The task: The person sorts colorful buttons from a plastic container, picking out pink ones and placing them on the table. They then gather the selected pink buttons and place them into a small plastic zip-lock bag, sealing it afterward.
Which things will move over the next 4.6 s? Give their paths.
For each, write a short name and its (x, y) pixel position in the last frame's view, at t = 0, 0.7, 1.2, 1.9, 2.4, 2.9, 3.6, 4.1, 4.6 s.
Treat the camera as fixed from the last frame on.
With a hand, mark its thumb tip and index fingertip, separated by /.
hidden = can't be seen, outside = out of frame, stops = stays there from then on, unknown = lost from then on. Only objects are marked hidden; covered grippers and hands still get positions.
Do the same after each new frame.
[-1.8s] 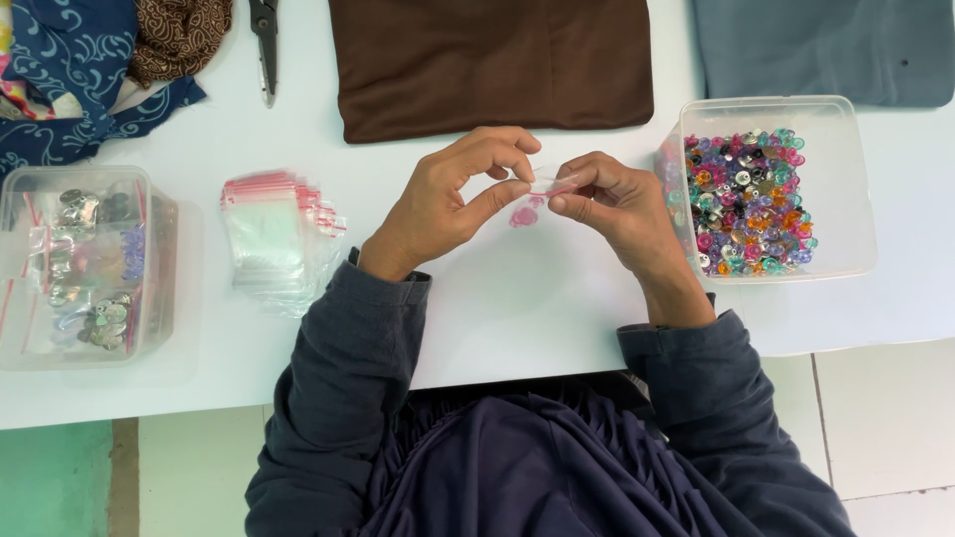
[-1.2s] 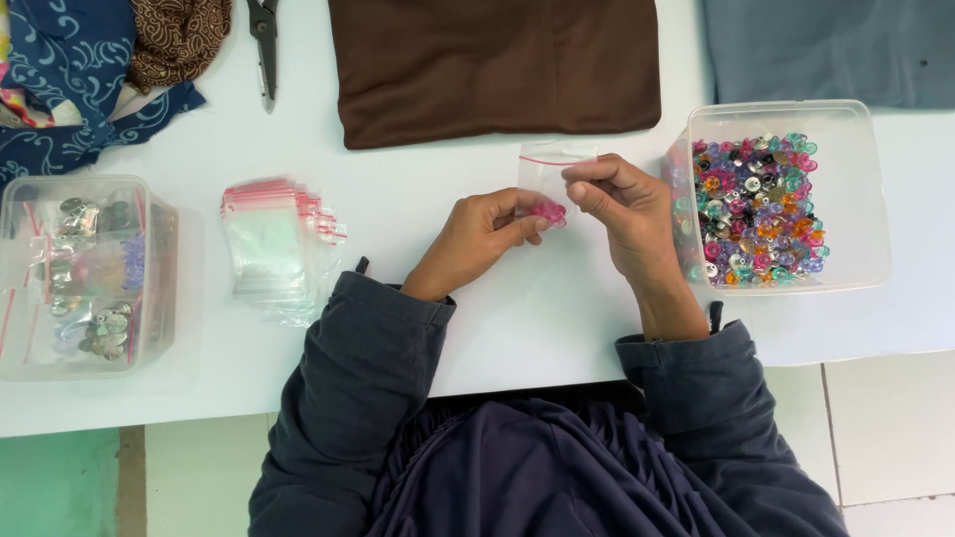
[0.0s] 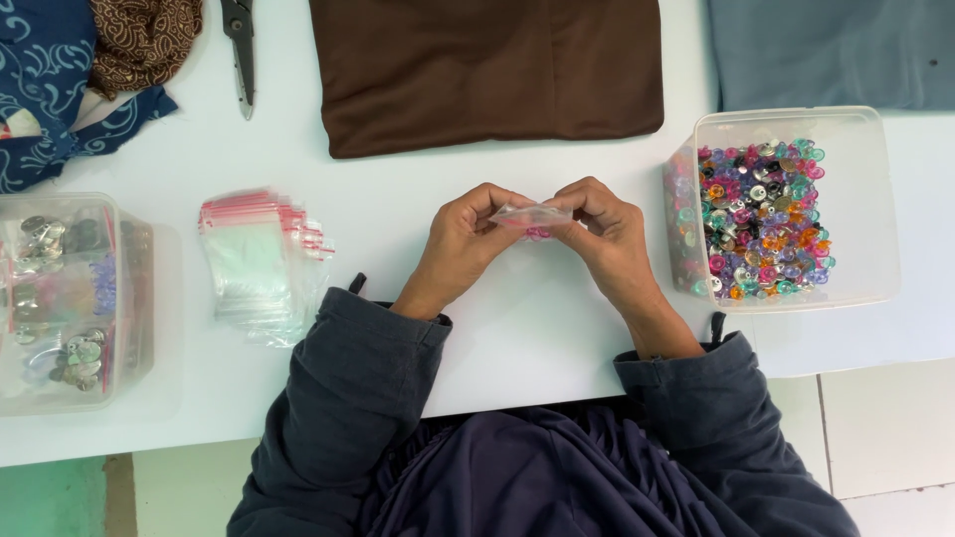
small zip-lock bag with pink buttons: (533, 219) (539, 179) (545, 192) (547, 175) (547, 183) (553, 188) (553, 206) stops
left hand: (539, 220)/(538, 211) (546, 222)/(539, 217) (534, 216)/(536, 218) (537, 215)/(531, 216) (537, 216)/(538, 215) (528, 209)/(531, 207) (556, 232)/(550, 229) (561, 250)/(554, 249) (566, 233)/(551, 265)
right hand: (540, 218)/(541, 215) (549, 213)/(549, 208) (565, 201)/(555, 205) (536, 230)/(546, 215) (565, 203)/(559, 199) (579, 191)/(569, 185) (563, 208)/(552, 206) (550, 225)/(546, 227) (562, 215)/(556, 212)

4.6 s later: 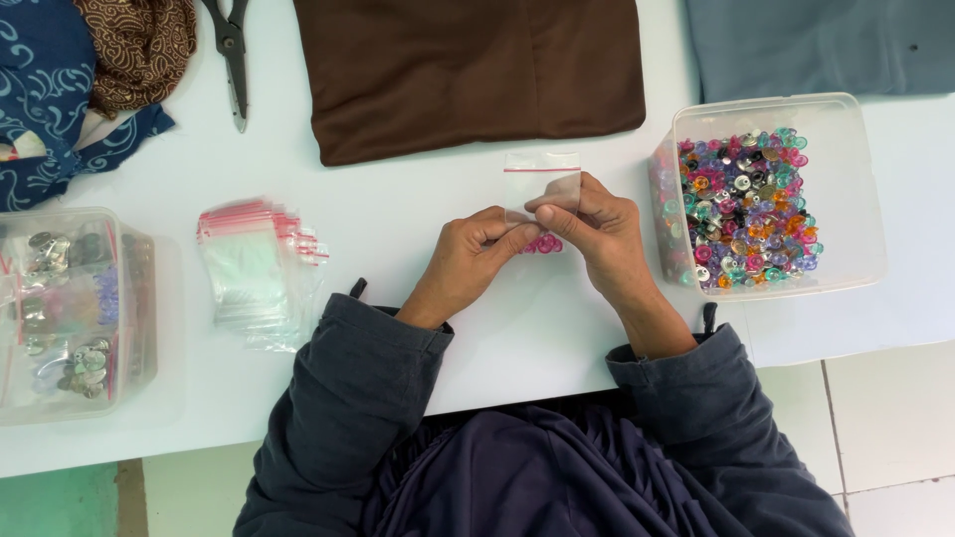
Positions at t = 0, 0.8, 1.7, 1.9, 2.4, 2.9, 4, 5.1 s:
left hand: (546, 225)/(534, 257) (554, 244)/(540, 252) (538, 229)/(534, 230) (549, 239)/(541, 239) (546, 238)/(540, 230) (523, 212)/(522, 210) (529, 221)/(519, 222) (540, 232)/(532, 227)
right hand: (545, 209)/(540, 207) (526, 219)/(521, 218) (550, 194)/(542, 193) (540, 202)/(531, 202) (545, 205)/(536, 199) (538, 212)/(536, 188) (531, 215)/(534, 202) (540, 212)/(539, 195)

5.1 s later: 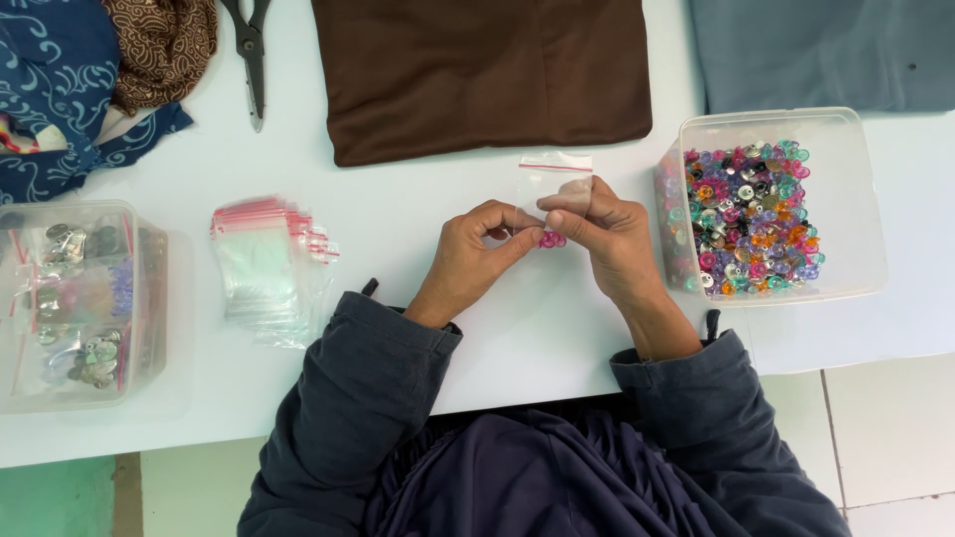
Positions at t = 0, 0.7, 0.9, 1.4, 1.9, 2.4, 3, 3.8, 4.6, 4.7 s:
small zip-lock bag with pink buttons: (554, 198) (535, 190) (532, 205) (549, 204) (544, 214) stops
left hand: (549, 235)/(541, 230) (534, 219)/(531, 220) (537, 220)/(529, 228) (547, 232)/(544, 237) (544, 229)/(542, 227) (546, 231)/(543, 229) (539, 225)/(538, 229) (541, 227)/(537, 233) (524, 212)/(526, 206) (524, 212)/(525, 206)
right hand: (549, 216)/(548, 200) (533, 222)/(533, 207) (545, 216)/(546, 209) (567, 207)/(567, 201) (544, 224)/(546, 216) (550, 220)/(554, 218) (549, 220)/(551, 220) (545, 222)/(551, 221) (574, 203)/(576, 196) (574, 202)/(576, 194)

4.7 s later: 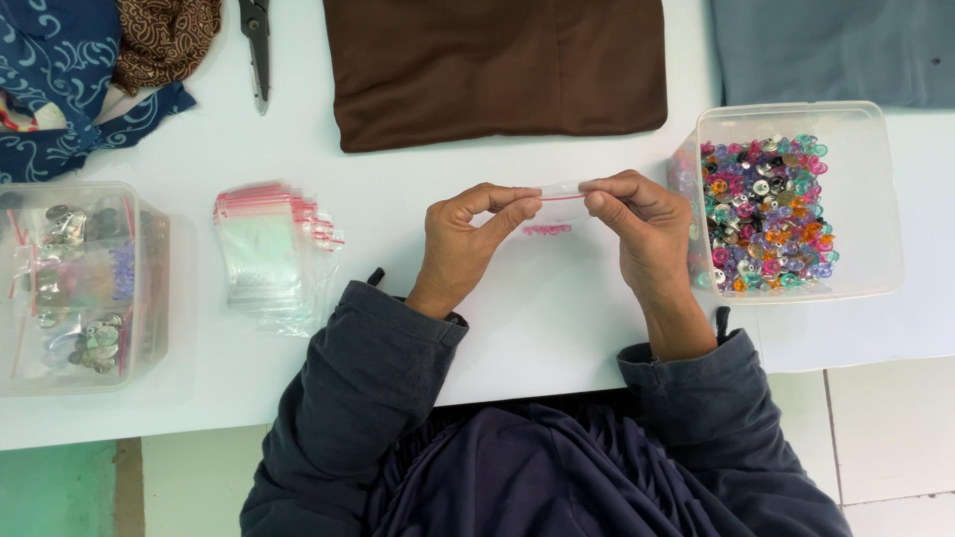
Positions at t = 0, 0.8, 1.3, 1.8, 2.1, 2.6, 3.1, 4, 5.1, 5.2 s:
left hand: (536, 202)/(537, 196) (530, 199)/(531, 200) (530, 197)/(532, 201) (534, 199)/(536, 203) (536, 200)/(538, 204) (553, 216)/(549, 211) (551, 219)/(547, 220) (544, 214)/(541, 213) (530, 201)/(528, 202) (529, 201)/(527, 198)
right hand: (586, 192)/(588, 185) (593, 185)/(593, 185) (593, 186)/(592, 188) (593, 184)/(594, 189) (594, 186)/(593, 192) (558, 210)/(559, 210) (568, 206)/(566, 205) (543, 227)/(549, 212) (521, 246)/(528, 244) (517, 253)/(524, 246)

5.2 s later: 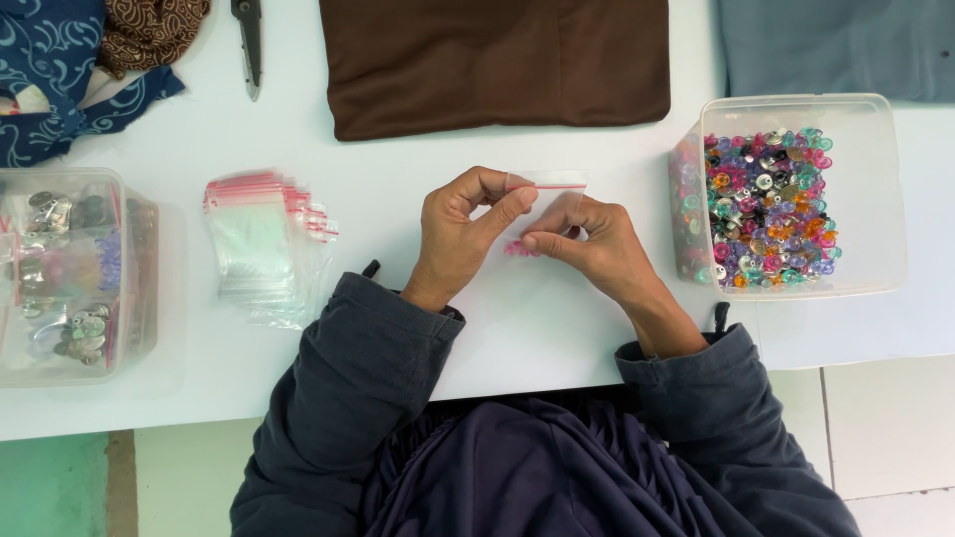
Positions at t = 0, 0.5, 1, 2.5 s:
left hand: (530, 193)/(528, 190) (551, 212)/(546, 201) (556, 223)/(548, 223) (543, 212)/(548, 202)
right hand: (517, 246)/(525, 239) (538, 227)/(545, 222) (560, 208)/(559, 205) (577, 200)/(566, 209)

